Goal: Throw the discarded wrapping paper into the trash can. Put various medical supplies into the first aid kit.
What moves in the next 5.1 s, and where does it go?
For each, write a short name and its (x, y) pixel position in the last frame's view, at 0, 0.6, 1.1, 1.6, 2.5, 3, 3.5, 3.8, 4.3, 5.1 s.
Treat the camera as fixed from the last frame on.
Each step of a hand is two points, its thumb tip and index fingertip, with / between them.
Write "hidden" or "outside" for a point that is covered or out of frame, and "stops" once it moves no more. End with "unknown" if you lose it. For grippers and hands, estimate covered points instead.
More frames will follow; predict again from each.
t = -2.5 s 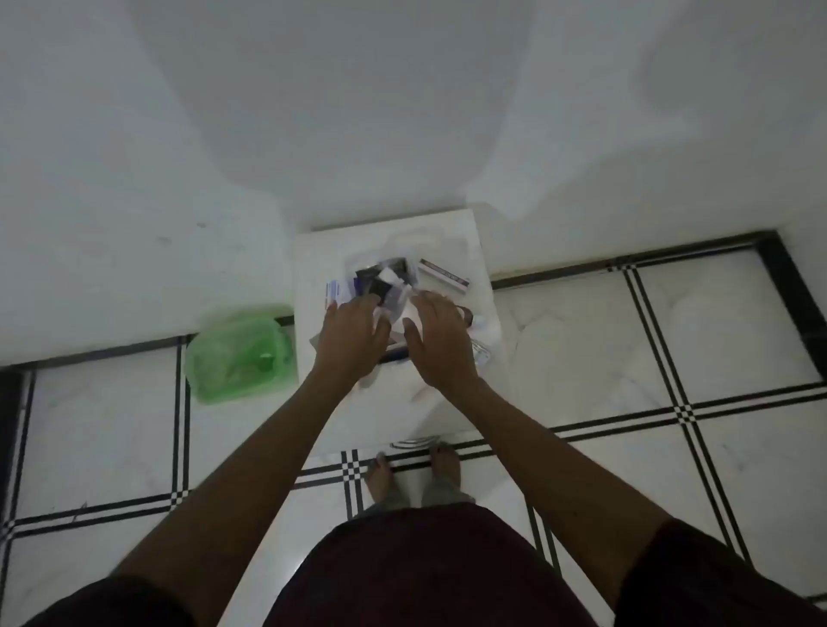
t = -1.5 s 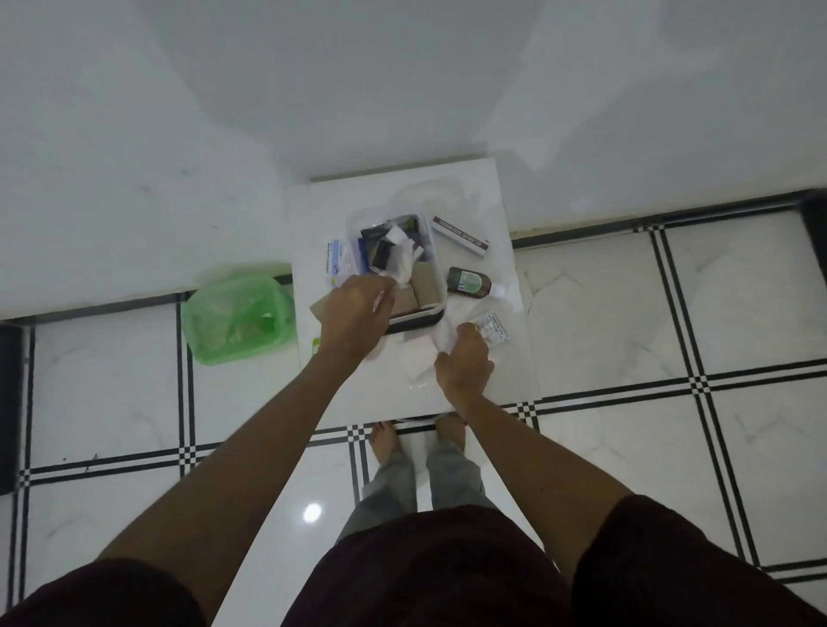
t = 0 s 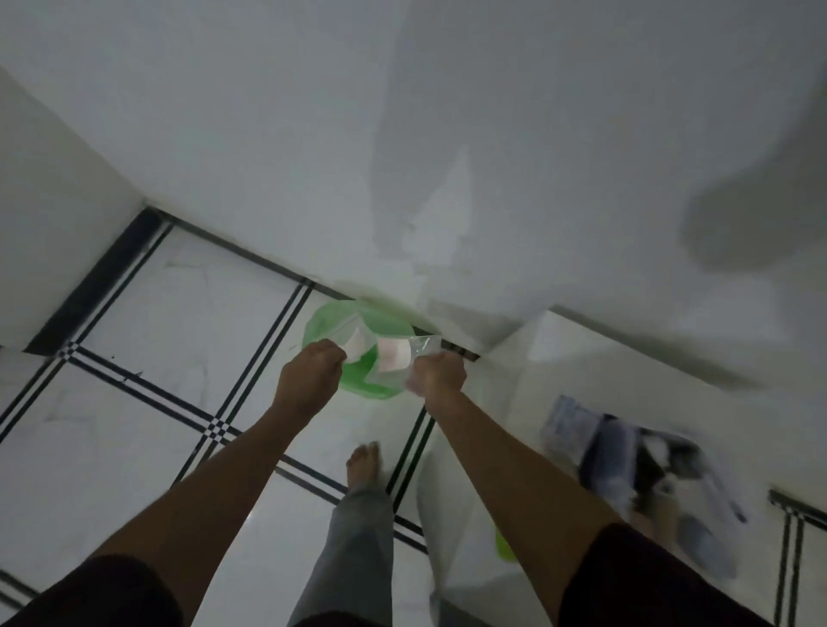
clear and white wrapper: (353, 339) (345, 357) stops
clear and beige wrapper: (402, 354) (367, 362) stops
cotton swab packet with green edge: (509, 544) (509, 544) (509, 544) (509, 544) (535, 538) (519, 532) (553, 489) (656, 506) (644, 532) (634, 524)
small brown bottle with white cap: (698, 542) (698, 542) (698, 542) (698, 542) (696, 541) (670, 527) (727, 527) (746, 485) (685, 472) (682, 506)
tan bandage roll: (544, 473) (544, 473) (544, 473) (544, 473) (544, 473) (544, 473) (544, 473) (544, 473) (544, 473) (561, 474)
left hand: (334, 366)/(339, 365) (330, 378)/(334, 368) (426, 396)/(429, 385) (693, 549)/(687, 535) (550, 581)/(561, 525) (531, 579)/(544, 516) (568, 548)/(574, 478) (669, 558)/(685, 499) (658, 562)/(657, 527) (586, 498)/(587, 472)
right hand: (417, 361)/(416, 360) (376, 376)/(383, 380) (473, 403)/(469, 389) (748, 547)/(734, 519) (731, 590)/(735, 560) (694, 567)/(690, 537) (729, 564)/(748, 528) (738, 516)/(755, 477) (687, 499)/(680, 455) (696, 489)/(678, 478)

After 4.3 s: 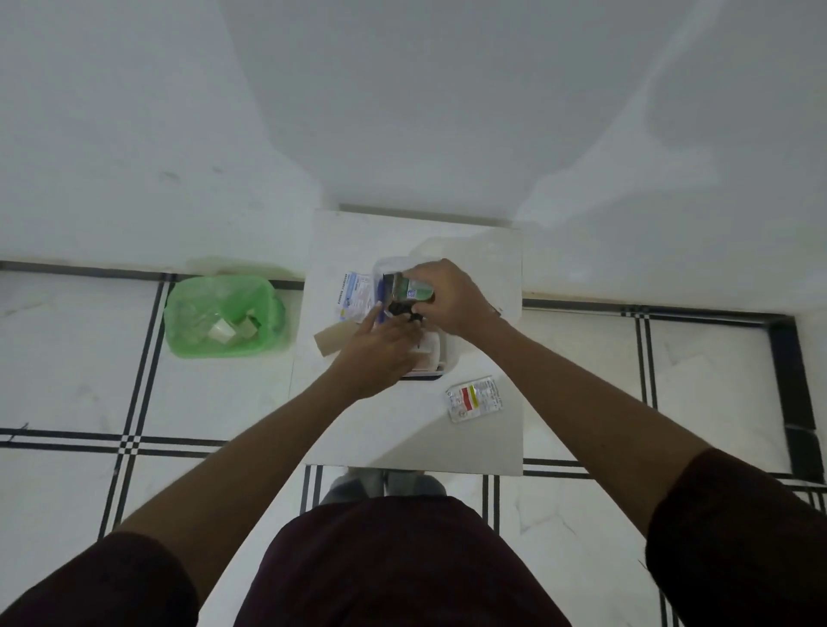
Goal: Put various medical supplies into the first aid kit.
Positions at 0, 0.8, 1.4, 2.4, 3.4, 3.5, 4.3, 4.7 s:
small brown bottle with white cap: (413, 290) (419, 317) stops
tan bandage roll: (336, 337) (343, 332) (344, 335) (432, 292) stops
long white ointment box: (475, 298) (475, 298) (469, 288) (441, 241) (417, 277) (416, 277) (422, 269) (422, 268)
left hand: (411, 362)/(412, 339) (345, 337)/(345, 319) (334, 358)/(326, 346) (420, 304)/(420, 294) (391, 303)/(397, 278) (386, 305)/(396, 279) (385, 289)/(393, 280) (356, 274)/(358, 260)
right hand: (415, 308)/(409, 279) (428, 299)/(419, 298) (469, 296)/(478, 279) (454, 255)/(449, 235) (436, 293)/(429, 279) (433, 289)/(429, 279) (442, 276)/(439, 278) (481, 265)/(480, 257)

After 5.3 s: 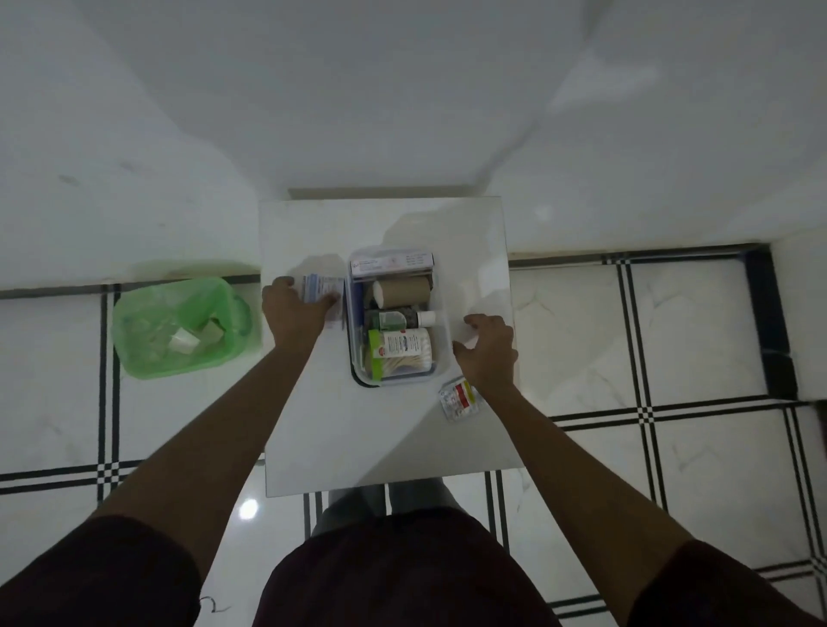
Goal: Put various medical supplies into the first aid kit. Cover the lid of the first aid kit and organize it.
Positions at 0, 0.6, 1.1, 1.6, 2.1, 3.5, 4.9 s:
white and blue sachet: (323, 296) (291, 296) (324, 299) (335, 314) (395, 309) (349, 315) hidden
silver pill strip with red and yellow band: (460, 398) (462, 404) (483, 358) (418, 305) hidden (353, 297) hidden
clear plastic first aid box: (397, 315) (397, 315) (397, 315) (397, 315) (397, 315) (357, 316) (387, 333)
black lid with first aid label: (389, 384) (389, 384) (389, 384) (389, 384) (389, 384) (413, 338) (392, 321)
left hand: (340, 295)/(294, 284) (287, 286)/(284, 289) (318, 269)/(312, 269) (317, 278)/(324, 281) (370, 281)/(387, 277) (322, 336)/(329, 303) (347, 337)/(341, 332)
right hand: (450, 346)/(465, 322) (448, 396)/(491, 351) (491, 356)/(496, 348) (437, 299)/(444, 290) (431, 307)/(436, 292) (422, 344)/(433, 358) (447, 335)/(455, 341)

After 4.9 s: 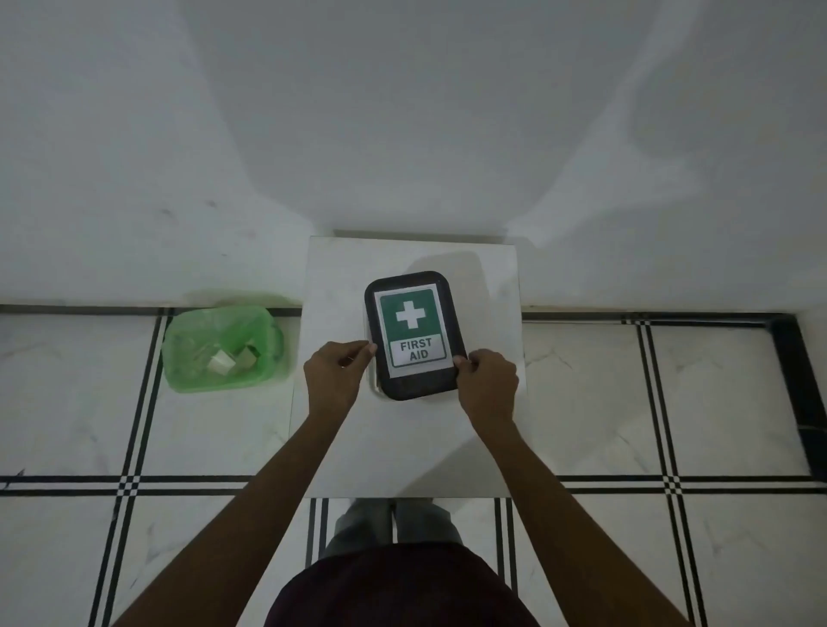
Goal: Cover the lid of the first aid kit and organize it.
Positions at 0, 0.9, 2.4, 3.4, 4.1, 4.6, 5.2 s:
left hand: (374, 346)/(369, 343) (372, 380)/(363, 376) (361, 322)/(359, 342) (386, 312)/(361, 284) (380, 310)/(369, 286) (366, 275)/(372, 302) (366, 276)/(367, 288)
right hand: (460, 353)/(468, 361) (443, 367)/(450, 365) (448, 324)/(454, 356) (409, 328)/(440, 290) (420, 295)/(428, 289) (433, 275)/(427, 296) (432, 276)/(431, 286)

